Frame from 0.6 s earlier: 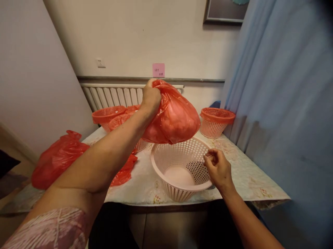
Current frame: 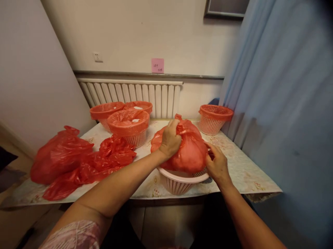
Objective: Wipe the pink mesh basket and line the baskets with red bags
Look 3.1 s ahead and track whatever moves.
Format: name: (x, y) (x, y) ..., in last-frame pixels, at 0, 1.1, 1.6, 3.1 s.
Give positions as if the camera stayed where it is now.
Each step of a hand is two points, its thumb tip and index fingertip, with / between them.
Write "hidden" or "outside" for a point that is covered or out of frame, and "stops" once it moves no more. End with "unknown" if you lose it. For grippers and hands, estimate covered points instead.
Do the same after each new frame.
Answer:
red bag with white contents: (183, 147) (179, 163) (179, 156) (181, 163)
left hand: (177, 133)/(183, 129) (145, 139)/(147, 139) (188, 165)/(190, 162) (162, 137)/(164, 137)
right hand: (207, 154)/(203, 141) (209, 161)/(209, 165) (197, 181)/(195, 187) (207, 142)/(203, 143)

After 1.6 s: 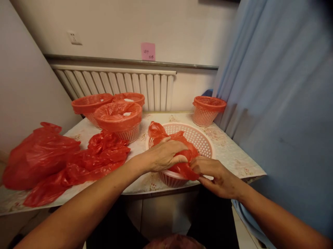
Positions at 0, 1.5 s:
left hand: (188, 160)/(189, 156) (157, 131)/(160, 131)
right hand: (197, 176)/(196, 182) (204, 134)/(199, 135)

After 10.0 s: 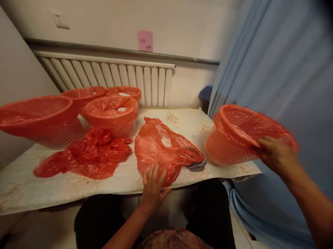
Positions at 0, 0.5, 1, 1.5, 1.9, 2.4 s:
pink mesh basket: (242, 138) (220, 146) (189, 157) (162, 158) (164, 161) (166, 161)
empty red plastic bag: (253, 130) (226, 139) (192, 149) (163, 151) (161, 154) (164, 151)
red bag with white contents: (164, 150) (155, 135) (146, 126) (141, 119) stops
left hand: (168, 186)/(164, 170) (158, 155)/(158, 150) (148, 148)/(150, 148) (126, 161)/(132, 158) (131, 148)/(129, 151) (145, 138)/(141, 141)

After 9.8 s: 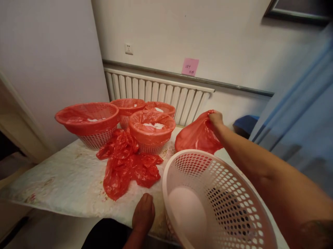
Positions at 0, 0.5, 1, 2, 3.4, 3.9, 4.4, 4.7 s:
pink mesh basket: (213, 204) (213, 204) (213, 204) (213, 204) hidden hidden (210, 213) (209, 212)
empty red plastic bag: (130, 173) (130, 173) (130, 173) (130, 173) (117, 169) (103, 165) (104, 170) (104, 170)
red bag with white contents: (199, 136) (241, 109) (237, 220) (222, 225) (211, 197) (211, 197) (211, 197) (207, 199)
left hand: (149, 203)/(153, 205) (150, 203)/(153, 204) (158, 208)/(161, 210) (209, 237)/(198, 235) (140, 173)/(143, 170) (130, 163)/(130, 157) (130, 184)/(132, 175) (142, 183)/(144, 174)
right hand: (202, 113)/(201, 115) (281, 47)/(286, 42) (266, 118)/(272, 113) (207, 203)/(206, 207) unknown

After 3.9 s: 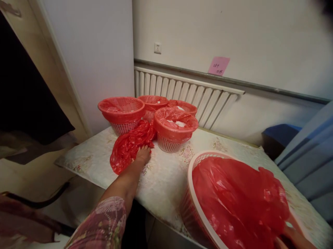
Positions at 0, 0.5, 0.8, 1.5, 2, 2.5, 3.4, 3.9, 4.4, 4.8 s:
pink mesh basket: hidden (237, 216) (238, 213) (243, 225) (243, 225) (233, 215) (145, 158) (144, 154) stops
red bag with white contents: (239, 199) (239, 199) (234, 201) (243, 204) (235, 198) (230, 197) (147, 148) (147, 145) stops
left hand: (151, 153)/(151, 149) (152, 172)/(154, 164) (168, 172)/(170, 164) (272, 216)/(277, 196) (244, 228)/(241, 220) (225, 246)/(220, 244) (122, 165)/(122, 170) (142, 216)/(159, 206) (172, 218)/(176, 207) (171, 221)/(177, 208)

